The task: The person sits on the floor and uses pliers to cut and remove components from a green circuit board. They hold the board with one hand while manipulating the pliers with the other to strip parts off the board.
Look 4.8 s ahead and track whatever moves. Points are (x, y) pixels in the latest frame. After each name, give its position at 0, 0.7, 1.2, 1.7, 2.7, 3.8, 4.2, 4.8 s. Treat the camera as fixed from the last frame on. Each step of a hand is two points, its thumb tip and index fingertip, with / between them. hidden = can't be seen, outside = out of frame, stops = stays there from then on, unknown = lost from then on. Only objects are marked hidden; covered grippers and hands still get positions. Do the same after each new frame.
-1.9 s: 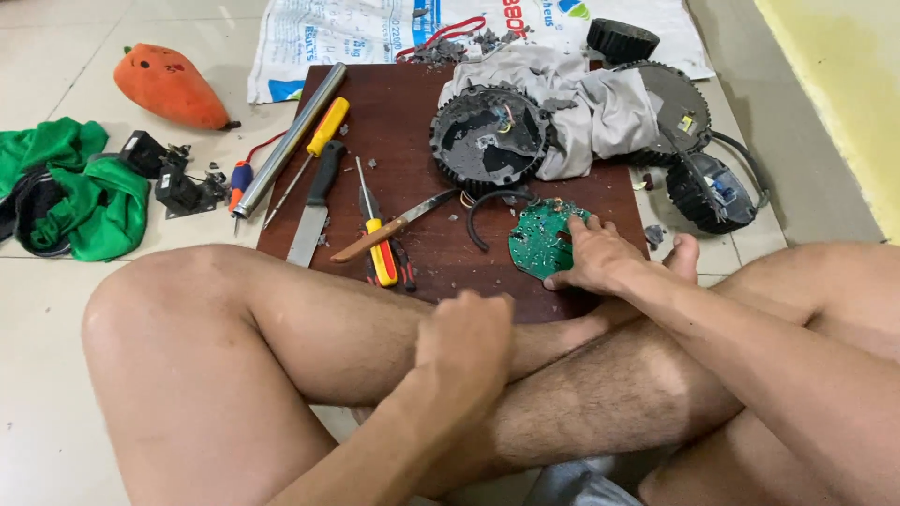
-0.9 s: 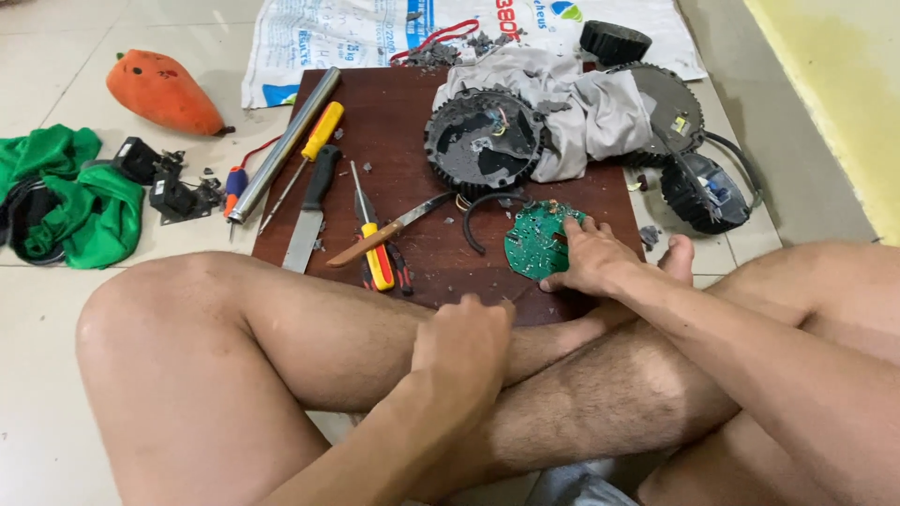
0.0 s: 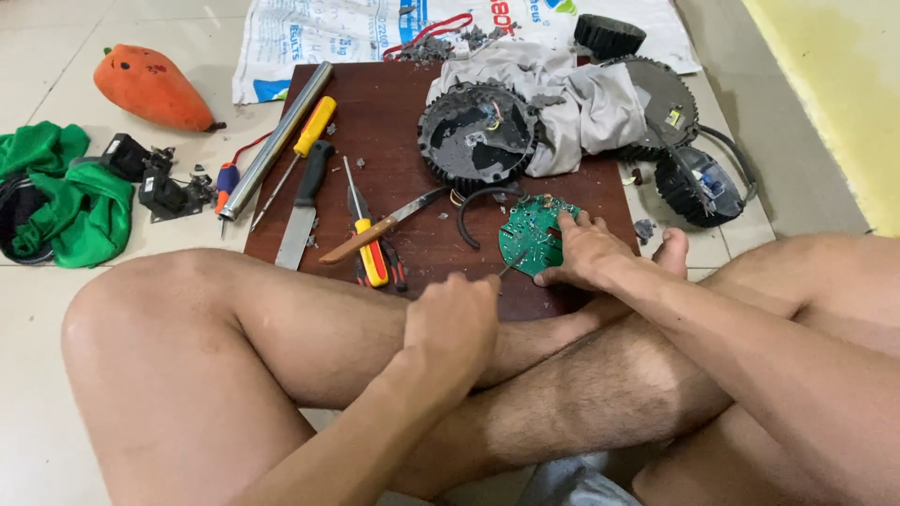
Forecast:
thin metal-shafted tool: (508, 267) (496, 262) (499, 266) (499, 261) hidden (525, 285) (513, 273) (520, 274)
left hand: (474, 314)/(487, 292) (474, 316)/(481, 290) (485, 301)/(486, 287) (479, 296)/(482, 286) (474, 309)/(479, 300) (512, 317)/(513, 309) (494, 325)/(496, 303) (498, 325)/(502, 298)
right hand: (535, 285)/(564, 214) (533, 284)/(561, 214) (537, 284)/(565, 213) (534, 282)/(565, 213) (535, 284)/(566, 214) (543, 290)/(556, 216) (537, 286)/(550, 218) (580, 260)/(575, 235)

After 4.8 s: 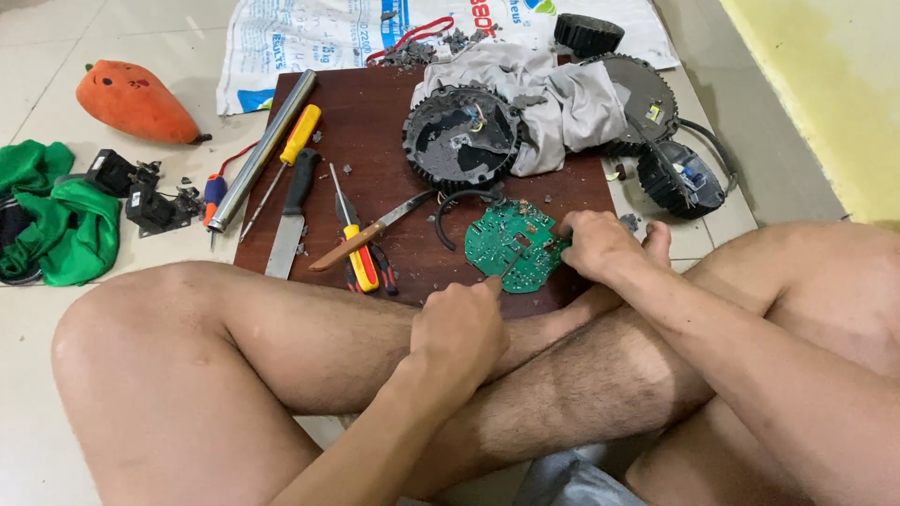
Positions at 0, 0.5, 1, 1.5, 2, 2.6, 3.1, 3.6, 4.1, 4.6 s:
green circuit board with black cable: (513, 246) (513, 247) (513, 246) (505, 247) (504, 250) (499, 248) (500, 248) (496, 239) (497, 235) (508, 231)
thin metal-shafted tool: (508, 273) (512, 284) (520, 283) (498, 288) (506, 290) (497, 296) (498, 296) (499, 297) (497, 291) (495, 281)
left hand: (487, 324)/(491, 297) (486, 326)/(499, 310) (502, 312)/(510, 309) (470, 322)/(481, 326) (474, 338)/(485, 331) (466, 338)/(470, 340) (471, 352)/(484, 330) (476, 351)/(486, 338) (494, 335)/(488, 316) (473, 321)/(471, 313)
right hand: (566, 256)/(560, 232) (551, 293)/(558, 232) (549, 292)/(557, 236) (547, 269)/(550, 246) (543, 274)/(522, 234) (529, 293)/(527, 248) (529, 294)/(521, 243) (520, 287)/(524, 236) (519, 286)/(523, 239) (519, 270)/(535, 239)

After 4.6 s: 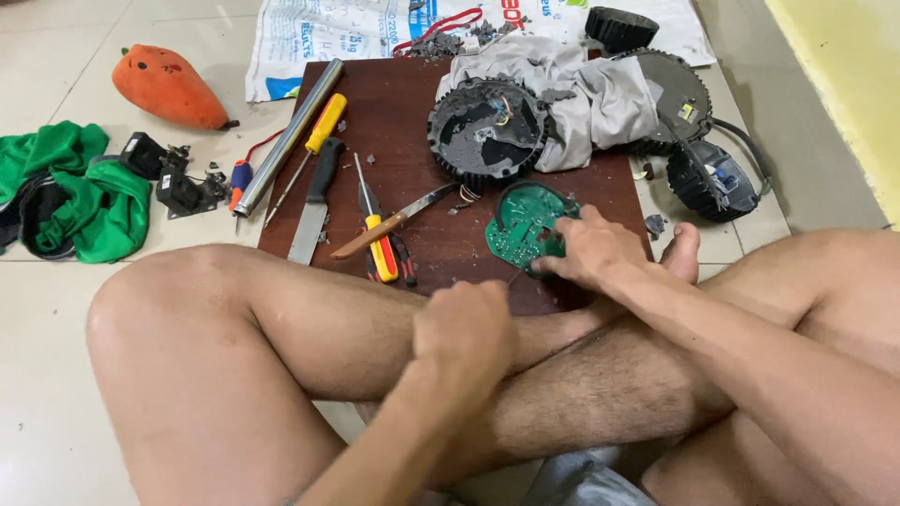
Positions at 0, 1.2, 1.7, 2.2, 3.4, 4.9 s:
green circuit board with black cable: (530, 228) (551, 224) (553, 226) (551, 225) stops
wooden-handled knife: (394, 221) (473, 251) (406, 276) (412, 270) (413, 289) (424, 275)
left hand: (492, 316)/(490, 308) (455, 255)/(440, 262) (466, 262)/(465, 268) (474, 259)/(476, 270) (472, 268)/(479, 279) (487, 267)/(492, 281)
right hand: (540, 267)/(557, 236) (566, 255)/(605, 222) (580, 250)/(608, 219) (565, 250)/(609, 219) (561, 251)/(607, 224) (557, 253)/(608, 219)

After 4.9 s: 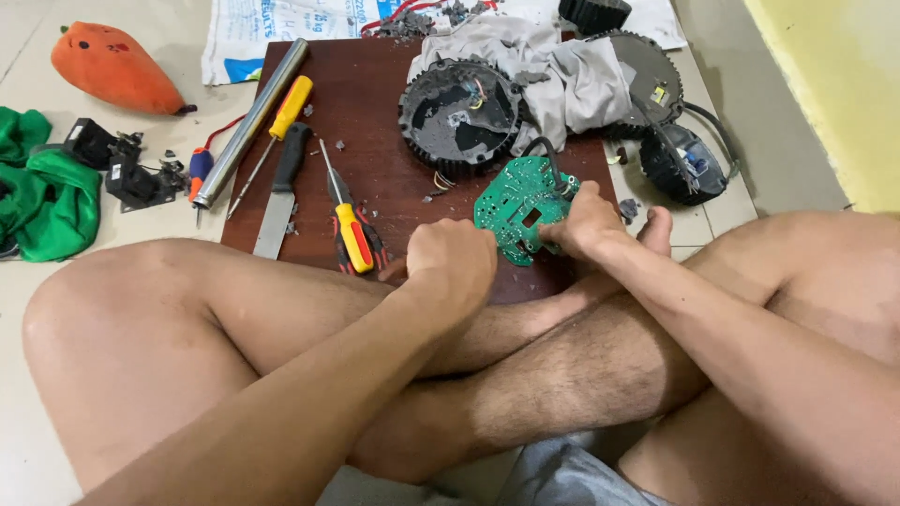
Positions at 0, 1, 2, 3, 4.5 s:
green circuit board with black cable: (523, 208) (527, 207) (526, 214) (507, 200) (503, 187)
wooden-handled knife: (398, 266) (392, 262) (361, 275) (436, 232) (420, 244)
left hand: (464, 255)/(469, 269) (457, 249)/(465, 258) (426, 252)/(429, 266) (412, 244)/(416, 253) (402, 236)/(405, 243)
right hand: (534, 239)/(584, 205) (536, 234)/(584, 201) (542, 242)/(588, 212) (546, 184)/(560, 190) (530, 207)/(540, 156)

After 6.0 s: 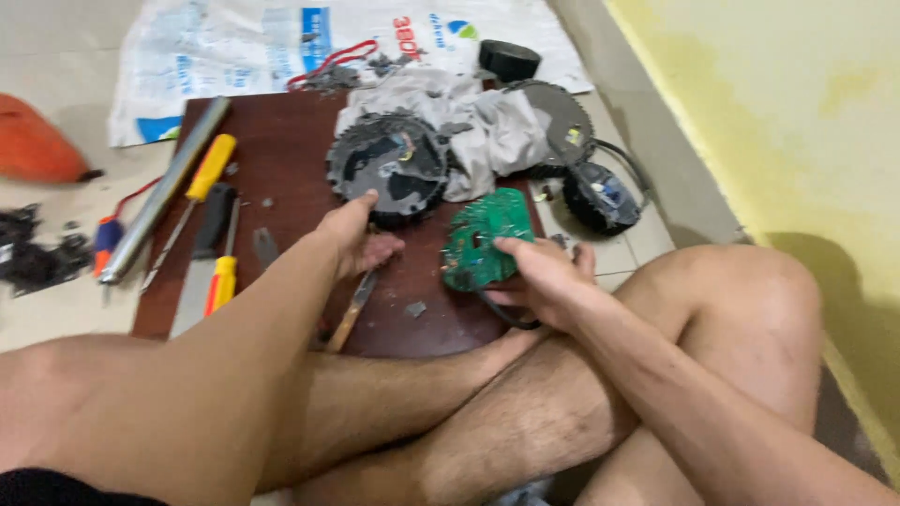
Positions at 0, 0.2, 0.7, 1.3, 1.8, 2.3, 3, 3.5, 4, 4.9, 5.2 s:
green circuit board with black cable: (487, 239) (484, 246) (486, 248) (507, 243) (493, 251) (493, 256) (505, 249) (494, 254) (512, 240) (498, 246) (503, 236)
red and black pliers: (266, 250) (266, 250) (266, 250) (310, 269) (364, 272) (373, 277) (391, 282) (397, 284) (421, 271) (388, 284) (392, 286)
black finned round housing with broken gray potting: (387, 167) (388, 165) (259, 162) stops
left hand: (375, 193)/(369, 219) (372, 202)/(369, 216) (290, 236)/(264, 231) (301, 288)/(282, 284) (341, 304)/(345, 264) (340, 303)/(364, 247) (361, 314)/(374, 265) (361, 310)/(384, 260) (406, 297)/(397, 279) (361, 303)/(369, 277) (369, 301)/(368, 275)
right hand: (490, 232)/(510, 240) (492, 240)/(505, 246) (496, 234)/(514, 239) (511, 222)/(517, 227) (497, 236)/(518, 237) (496, 243)/(517, 247) (506, 230)/(524, 237) (483, 234)/(506, 243) (500, 222)/(515, 228) (503, 228)/(528, 237) (494, 222)/(499, 221)

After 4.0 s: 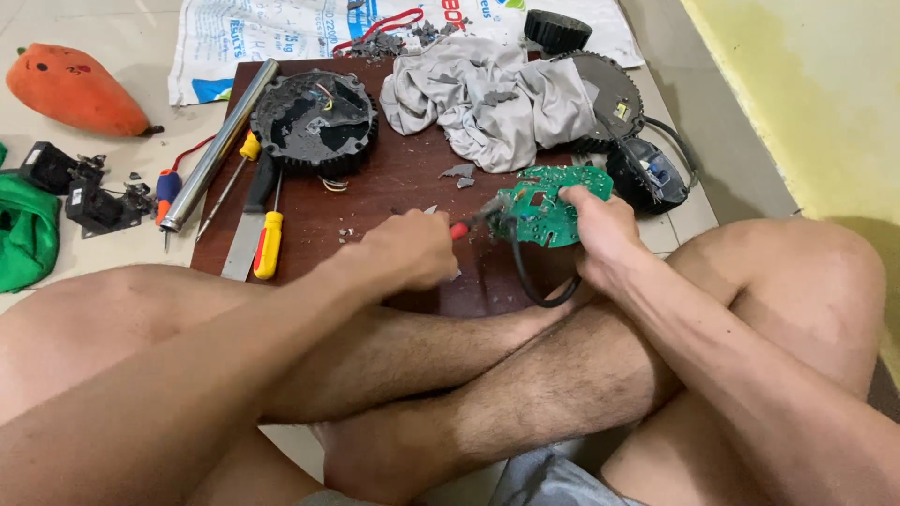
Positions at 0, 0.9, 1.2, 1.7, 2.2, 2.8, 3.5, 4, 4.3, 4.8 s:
green circuit board with black cable: (554, 205) (538, 212) (546, 200) (547, 202) (545, 198) (550, 175) (551, 175) (543, 176) stops
red and black pliers: (464, 228) (431, 238) (435, 241) (451, 232) (435, 265) (457, 252) (414, 221) (440, 238) (449, 228) (452, 238)
left hand: (446, 256)/(436, 240) (402, 260)/(409, 237) (409, 258)/(409, 234) (427, 261)/(420, 246) (450, 276)/(446, 285) (489, 236)/(492, 254) (412, 246)/(405, 242) (447, 257)/(448, 253) (457, 257)/(451, 234) (475, 254)/(464, 233)
right hand: (544, 185)/(557, 194) (546, 192)/(569, 205) (538, 186)/(541, 186) (556, 191)/(572, 195) (549, 185)/(557, 194) (547, 159)/(552, 166) (566, 164)/(582, 176) (555, 164)/(558, 169) (545, 161)/(555, 170) (547, 167)/(556, 180)

